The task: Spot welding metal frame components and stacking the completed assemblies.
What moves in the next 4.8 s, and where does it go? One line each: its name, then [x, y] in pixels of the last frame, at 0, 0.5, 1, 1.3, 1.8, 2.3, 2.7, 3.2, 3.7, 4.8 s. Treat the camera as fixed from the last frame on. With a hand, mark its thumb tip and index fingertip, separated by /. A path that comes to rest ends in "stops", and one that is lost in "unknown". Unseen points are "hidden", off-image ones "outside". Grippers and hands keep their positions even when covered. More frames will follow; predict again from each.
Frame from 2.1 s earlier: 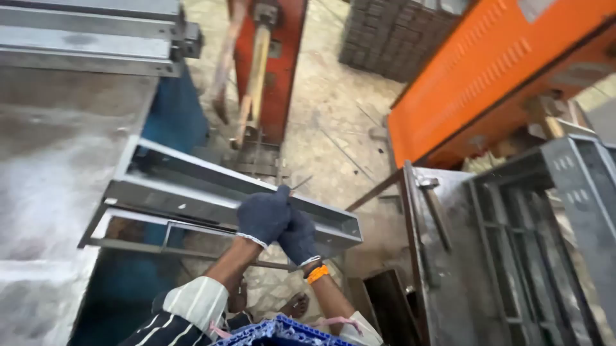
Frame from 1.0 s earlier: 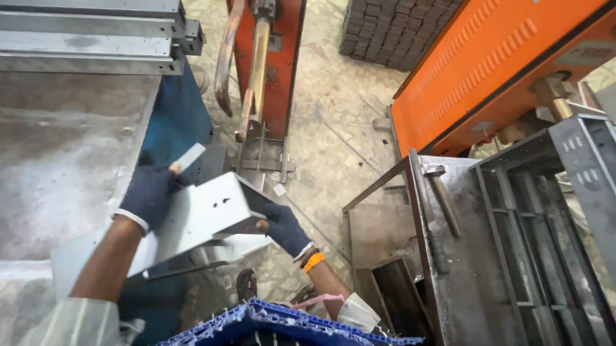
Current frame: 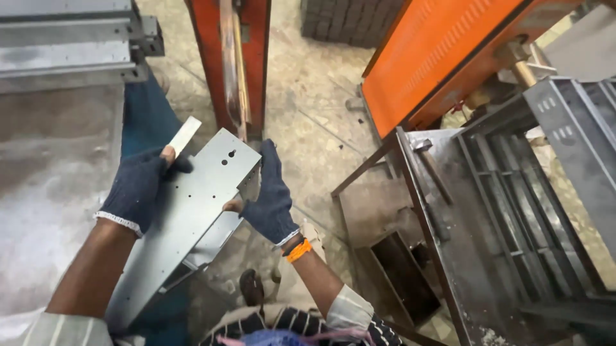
grey sheet-metal frame: [188, 221] [193, 189] [191, 193] [193, 197] [198, 197] [198, 193] [195, 194] [196, 191] [198, 195] [196, 203]
small flat metal strip: [183, 136] [193, 105] [187, 130] [200, 162] [283, 145] [269, 135] [260, 126] [249, 117] [253, 124] [252, 133]
left hand: [170, 148]/[186, 166] [183, 115]/[193, 131] [176, 146]/[189, 151] [183, 170]/[192, 165] [211, 153]/[199, 126] [211, 152]/[202, 126] [212, 152]/[200, 125] [212, 150]/[199, 125] [214, 151]/[202, 127] [208, 157]/[198, 134]
right hand: [220, 203]/[270, 142] [229, 167]/[256, 128] [224, 170]/[263, 121] [205, 170]/[228, 140] [287, 149]/[285, 144] [276, 139]/[272, 130] [259, 126]/[254, 119] [255, 117]/[242, 112] [225, 154]/[251, 116] [228, 160]/[249, 125]

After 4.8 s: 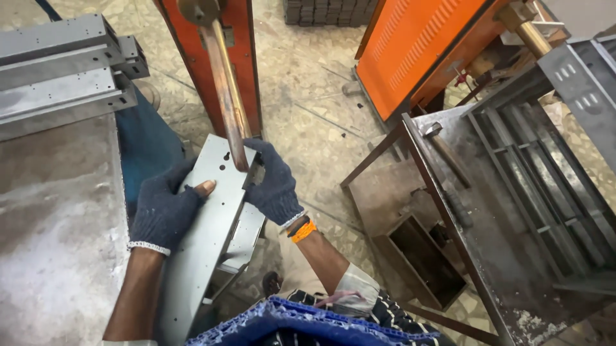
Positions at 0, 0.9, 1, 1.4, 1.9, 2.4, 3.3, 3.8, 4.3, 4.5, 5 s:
grey sheet-metal frame: [207, 235] [209, 234] [209, 236] [206, 238] [207, 237] [206, 238] [203, 240] [203, 235] [205, 224] [204, 223] [168, 221]
left hand: [210, 185]/[195, 160] [211, 188]/[199, 161] [210, 190]/[197, 165] [211, 186]/[197, 162] [211, 188]/[197, 164] [212, 190]/[201, 166] [212, 191]/[199, 166] [209, 184]/[200, 162] [213, 171]/[204, 151] [213, 171]/[202, 148] [204, 158]/[192, 148]
right hand: [232, 183]/[248, 142] [255, 158]/[245, 146] [254, 157]/[246, 145] [254, 156]/[245, 145] [255, 156]/[248, 144] [256, 159]/[247, 149] [235, 191]/[252, 150] [232, 187]/[252, 144] [236, 176]/[253, 134] [235, 176]/[256, 134] [230, 192]/[254, 148]

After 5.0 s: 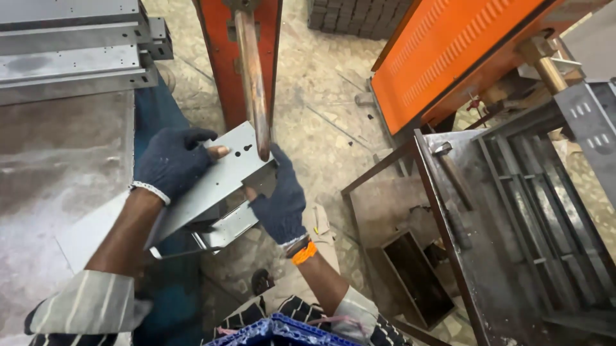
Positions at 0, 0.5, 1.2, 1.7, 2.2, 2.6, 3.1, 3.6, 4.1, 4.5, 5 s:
grey sheet-metal frame: [183, 207] [172, 200] [171, 202] [188, 214] [209, 237] [232, 262] [240, 284] [299, 298] [349, 256] [425, 263] [542, 302]
small flat metal strip: hidden hidden hidden hidden [284, 172] [298, 180] [306, 198] [351, 226] [411, 193] [425, 155] [414, 160]
left hand: [225, 149]/[213, 138] [222, 147]/[208, 137] [222, 150]/[209, 145] [224, 156]/[211, 149] [224, 164]/[215, 170] [231, 182]/[227, 182] [237, 195]/[230, 209] [344, 232]/[337, 223] [407, 207]/[394, 223] [426, 170]/[421, 174] [415, 172]/[421, 172]
right hand: [246, 185]/[275, 145] [246, 196]/[273, 151] [254, 204]/[275, 158] [273, 207]/[279, 156] [285, 178]/[279, 163] [301, 181]/[295, 169] [321, 202]/[316, 196] [373, 229]/[367, 221] [400, 285]/[407, 272] [435, 281]/[452, 284] [559, 258]/[588, 283]

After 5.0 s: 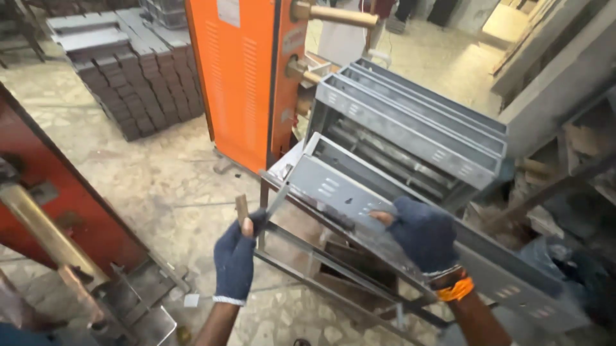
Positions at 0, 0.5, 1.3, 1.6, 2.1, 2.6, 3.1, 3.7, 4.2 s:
grey sheet-metal frame: [385, 255] [410, 190] [393, 168] [393, 164] [389, 158] stops
small flat metal strip: [243, 211] [268, 205] [307, 178] [319, 174] [293, 161] [265, 178] [228, 212] outside hidden
long flat file with dark handle: [313, 205] [313, 205] [313, 205] [313, 205] [313, 205] [300, 189] [282, 192] [135, 282] [90, 323]
left hand: [248, 222]/[259, 214] [276, 216]/[280, 216] [312, 180]/[315, 195] [324, 177]/[324, 192] [296, 163]/[302, 175] [267, 179]/[277, 188] [234, 213]/[241, 214] outside outside
right hand: [372, 215]/[400, 217] [367, 135]/[392, 137] [351, 139]/[359, 126] [350, 136]/[359, 122] [342, 143]/[338, 123] [314, 203]/[319, 197] [295, 216]/[296, 209] [184, 288]/[181, 300] [210, 282]/[193, 274]

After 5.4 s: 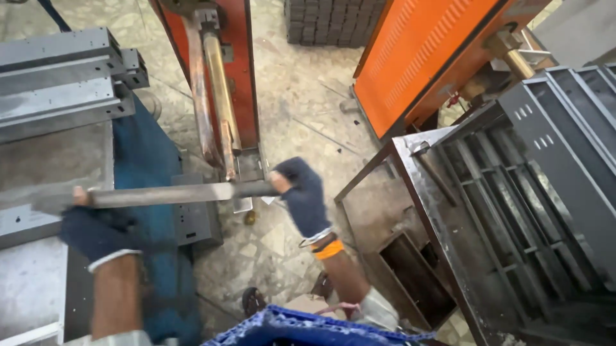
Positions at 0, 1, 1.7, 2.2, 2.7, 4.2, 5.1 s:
long flat file with dark handle: [168, 195] [207, 180] [218, 172] [195, 172] [225, 163] [207, 158] [237, 171]
left hand: [86, 188]/[101, 202] [142, 173]/[155, 190] [129, 175]/[151, 194] [126, 170]/[139, 185] [140, 167]/[151, 179] [166, 162]/[173, 181] [155, 185]/[157, 198]
right hand: [274, 176]/[278, 174] [341, 155]/[341, 144] [330, 130]/[328, 120] [323, 138]/[320, 127] [339, 128]/[339, 120] [346, 115]/[351, 104] [386, 117]/[388, 107]

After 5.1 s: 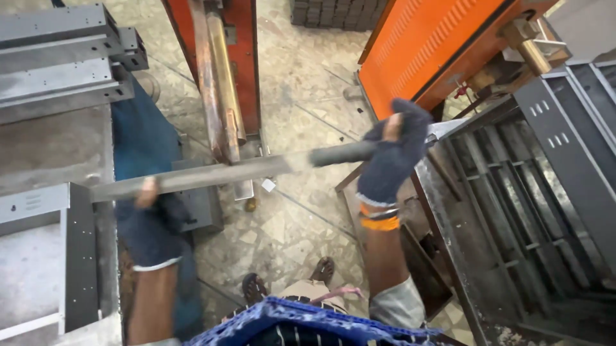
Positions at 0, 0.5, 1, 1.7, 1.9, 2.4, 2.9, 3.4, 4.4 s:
small flat metal strip: hidden hidden hidden [345, 184] [359, 179] [360, 173] [304, 181] [126, 224] [274, 205]
long flat file with dark handle: [241, 170] [265, 170] [219, 208] [425, 188] [428, 180] [417, 156] [428, 177] stops
grey sheet-metal frame: [46, 259] [46, 259] [46, 259] [46, 259] [46, 259] [46, 259] [46, 259] [46, 259] [141, 259]
left hand: [154, 183]/[156, 196] [196, 179]/[202, 189] [159, 204]/[154, 214] [361, 193]/[363, 196] [376, 188]/[376, 195] [376, 177]/[377, 188] [319, 184]/[319, 192] [130, 230]/[124, 233] [278, 214]/[272, 214]
right hand: [399, 114]/[402, 104] [388, 125]/[388, 119] [303, 203]/[305, 202] [429, 221]/[440, 220] [436, 206]/[446, 209] [426, 182]/[436, 182] [384, 178]/[391, 168] [215, 253]/[211, 235] [272, 205]/[268, 210]

